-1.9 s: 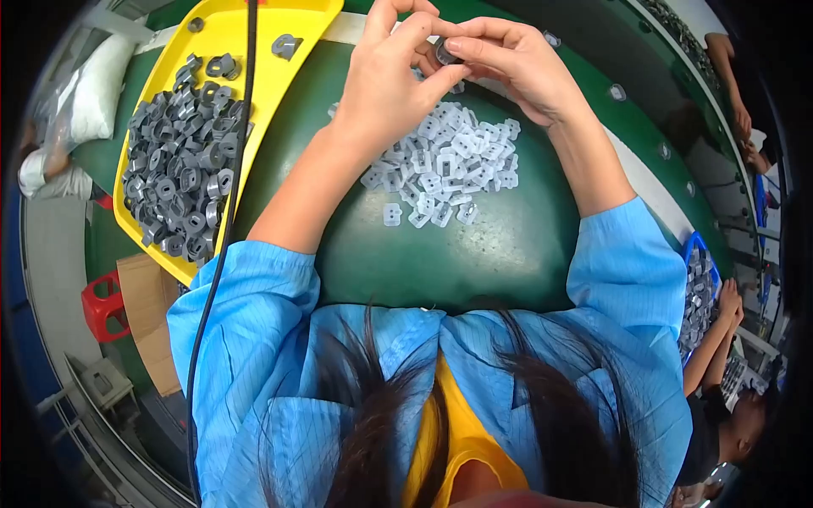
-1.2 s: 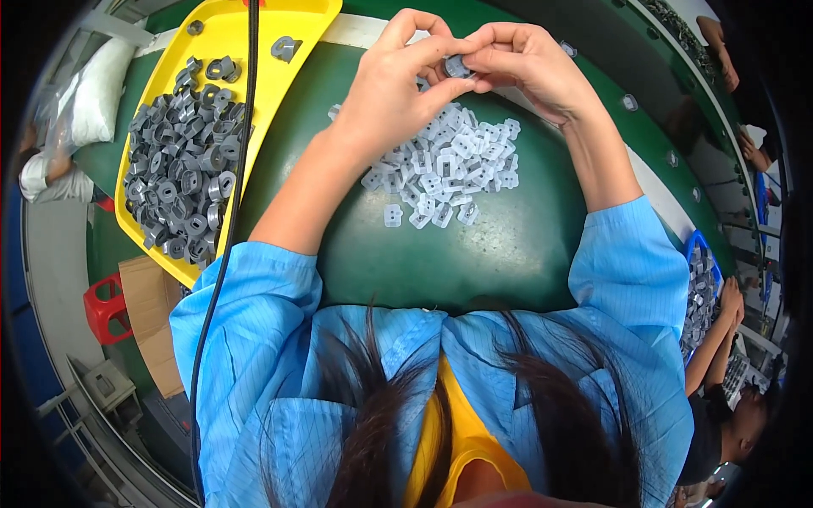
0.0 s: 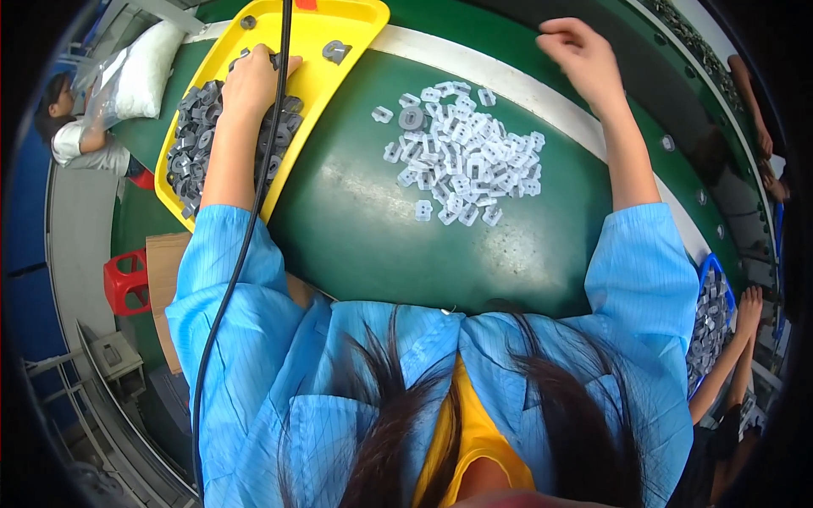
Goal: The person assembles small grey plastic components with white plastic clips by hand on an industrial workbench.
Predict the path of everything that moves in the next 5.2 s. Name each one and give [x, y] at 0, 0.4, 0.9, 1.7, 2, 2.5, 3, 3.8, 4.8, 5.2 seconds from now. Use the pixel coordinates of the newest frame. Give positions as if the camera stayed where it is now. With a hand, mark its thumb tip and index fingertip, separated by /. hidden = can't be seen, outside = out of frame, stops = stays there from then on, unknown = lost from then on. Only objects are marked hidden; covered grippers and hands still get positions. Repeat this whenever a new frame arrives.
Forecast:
grey plastic ring: [276, 61] [328, 20] [443, 49] [467, 56] [469, 55] [480, 69] [467, 59] [497, 54] [583, 66] [583, 66]
grey plastic ring: hidden hidden [434, 62] [449, 68] [450, 70] [456, 77] [449, 78] [454, 79] [453, 61] [453, 67]
white plastic clip: hidden [478, 84] [489, 43] [474, 54] [470, 56] [481, 69] [471, 59] hidden hidden hidden
left hand: [296, 59]/[263, 57] [339, 35]/[320, 10] [464, 68]/[451, 34] [473, 73]/[469, 40] [471, 71]/[470, 40] [483, 80]/[490, 49] [475, 72]/[474, 44] [479, 83]/[475, 37] [471, 72]/[461, 32] [472, 78]/[462, 50]
right hand: [542, 45]/[545, 28] [497, 80]/[482, 63] [496, 49]/[493, 50] [482, 53]/[491, 48] [479, 58]/[488, 54] [490, 62]/[484, 61] [478, 58]/[480, 55] [507, 58]/[505, 48] [464, 53]/[462, 56] [464, 61]/[472, 65]

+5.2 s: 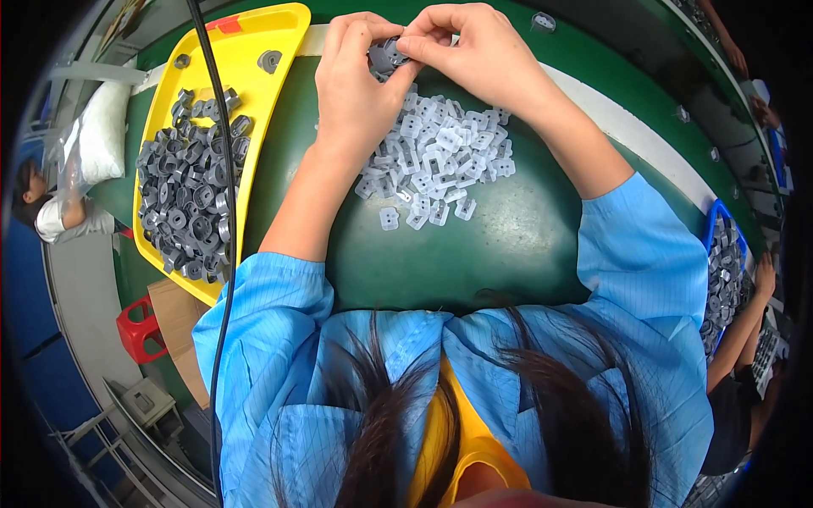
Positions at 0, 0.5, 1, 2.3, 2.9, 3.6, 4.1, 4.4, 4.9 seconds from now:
grey plastic ring: [389, 53] [415, 52] [394, 39] [407, 51] [466, 8] [524, 29] stops
grey plastic ring: hidden [380, 64] [382, 60] [390, 61] [331, 52] [380, 46] [402, 48] [397, 47] [388, 45]
white plastic clip: [394, 52] [421, 55] [411, 41] hidden hidden hidden hidden hidden hidden
left hand: [418, 59]/[398, 32] [424, 72]/[421, 35] [422, 56]/[402, 28] [439, 51]/[407, 29] [368, 41]/[341, 32] [380, 53]/[382, 32] [424, 55]/[404, 30] [418, 59]/[399, 30] [404, 47]/[384, 29]
right hand: [402, 43]/[414, 45] [430, 49]/[433, 49] [418, 38]/[426, 31] [421, 30]/[414, 21] [468, 17]/[475, 8] [423, 53]/[425, 49] [417, 40]/[425, 40] [409, 45]/[417, 44] [401, 50]/[405, 40]

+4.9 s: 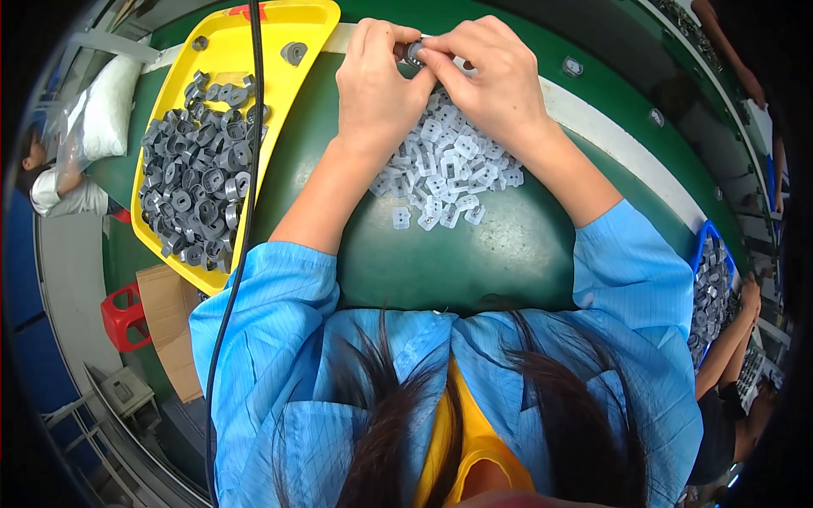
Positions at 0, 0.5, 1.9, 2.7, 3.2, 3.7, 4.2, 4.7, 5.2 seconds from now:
grey plastic ring: [415, 52] [420, 53] [445, 74] [463, 63] [556, 79] [651, 117] stops
grey plastic ring: [293, 53] [293, 53] [293, 53] [293, 53] [295, 49] [340, 17] [386, 47] [397, 48] [425, 59]
grey plastic ring: hidden hidden hidden hidden hidden hidden [356, 70] [376, 69] [390, 73]
white plastic clip: [417, 52] [421, 52] [449, 75] hidden hidden hidden hidden hidden hidden
white plastic clip: hidden hidden [355, 68] [355, 68] [355, 68] [385, 65] [415, 65] [399, 45] [424, 57]
left hand: [426, 55]/[411, 36] [435, 57]/[414, 38] [461, 88]/[448, 57] [461, 85]/[452, 45] [296, 57]/[306, 29] [336, 20]/[332, 2] [406, 64]/[387, 37] [423, 59]/[394, 37] [442, 77]/[423, 43]
right hand: [426, 58]/[430, 49] [430, 40]/[437, 29] [459, 67]/[453, 66] [470, 52]/[470, 48] [485, 27]/[486, 16] [391, 68]/[371, 67] [421, 57]/[426, 46] [405, 48]/[407, 45] [423, 52]/[424, 53]

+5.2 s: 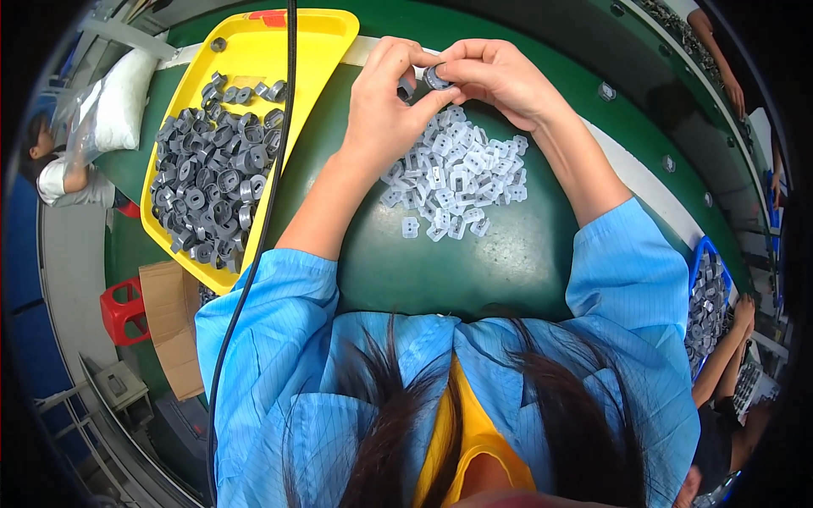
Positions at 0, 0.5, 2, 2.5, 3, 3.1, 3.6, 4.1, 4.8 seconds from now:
grey plastic ring: [437, 76] [442, 67] hidden hidden hidden hidden [643, 138] stops
grey plastic ring: [404, 89] [404, 84] [424, 72] [445, 80] [462, 82] [460, 77] [547, 87] [636, 113] [636, 113]
grey plastic ring: hidden hidden hidden hidden hidden hidden [281, 89] [353, 38] [421, 60]
left hand: [453, 95]/[437, 62] [458, 88]/[439, 50] [442, 79]/[426, 52] [454, 95]/[447, 60] [475, 95]/[470, 61] [462, 94]/[458, 59] [288, 94]/[280, 77] [346, 38]/[348, 30] [433, 73]/[419, 46]
right hand: [436, 71]/[436, 71] [449, 63]/[441, 51] [436, 70]/[441, 65] [456, 66]/[453, 63] [469, 78]/[458, 66] [466, 67]/[454, 58] [480, 53]/[478, 38] [462, 88]/[454, 74] [472, 82]/[456, 66]

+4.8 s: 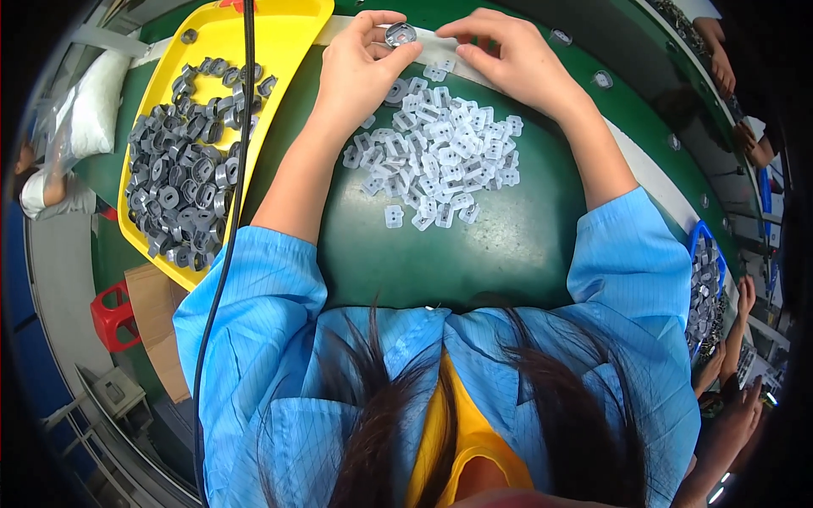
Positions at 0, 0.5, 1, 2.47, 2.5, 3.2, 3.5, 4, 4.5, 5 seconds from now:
grey plastic ring: [400, 34] [424, 38] [420, 47] [469, 32] [471, 28] [592, 61] stops
grey plastic ring: hidden hidden hidden [405, 58] [390, 54] [398, 37] [401, 32] [431, 43] [436, 30] [448, 33]
white plastic clip: [445, 65] [428, 37] [422, 45] hidden hidden hidden hidden hidden hidden hidden
white plastic clip: hidden hidden hidden hidden hidden [434, 67] [435, 58] [436, 42] [433, 31] [436, 43]
left hand: [415, 49]/[400, 22] [435, 55]/[411, 27] [439, 60]/[420, 35] [433, 60]/[434, 9] [415, 61]/[411, 14] [407, 48]/[391, 21] [416, 45]/[394, 20] [434, 62]/[431, 33] [410, 20]/[430, 24] [427, 22]/[436, 26]
right hand: [458, 57]/[440, 41] [442, 39]/[436, 32] [435, 45]/[438, 40] [468, 31]/[466, 23] [473, 28]/[475, 21] [445, 67]/[429, 49] [436, 72]/[452, 64] [444, 46]/[453, 45] [448, 34]/[453, 30] [446, 33]/[455, 27]

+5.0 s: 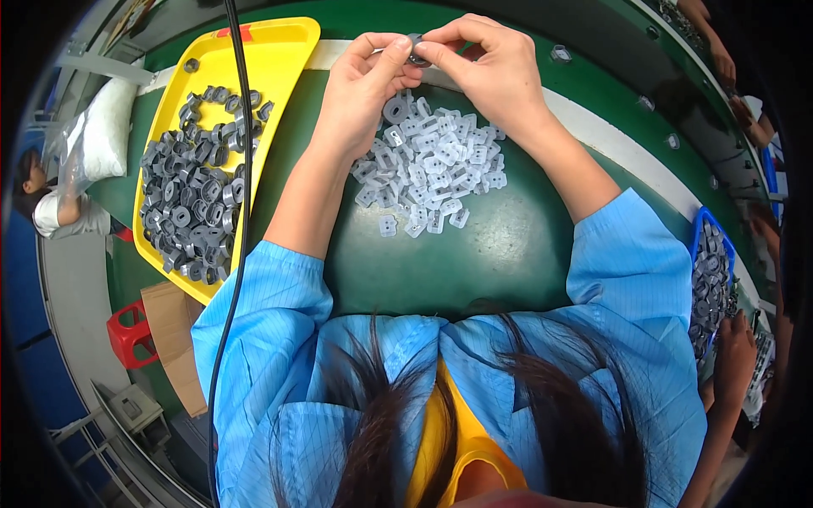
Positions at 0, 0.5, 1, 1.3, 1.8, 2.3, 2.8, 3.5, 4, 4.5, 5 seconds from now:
grey plastic ring: [415, 50] [414, 70] [434, 66] [502, 27] [596, 64] stops
handful of grey plastic rings: hidden hidden hidden [235, 104] [265, 76] [356, 35] [339, 39] [387, 84] [390, 57] [376, 60] [379, 60]
white plastic clip: [413, 59] [417, 70] [438, 66] hidden hidden hidden hidden hidden hidden hidden hidden
left hand: [402, 40]/[412, 43] [430, 86]/[419, 52] [403, 66]/[401, 34] [224, 109]/[226, 69] [277, 80]/[268, 59] [377, 38]/[367, 36] [356, 32]/[357, 33] [401, 92]/[385, 69] [388, 77]/[367, 54] [400, 66]/[384, 46] [405, 66]/[388, 43]
right hand: [421, 49]/[430, 41] [431, 62]/[430, 61] [448, 56]/[441, 50] [501, 21]/[498, 20] [428, 70]/[424, 59] [434, 73]/[438, 58] [413, 77]/[410, 71] [463, 95]/[455, 91] unknown

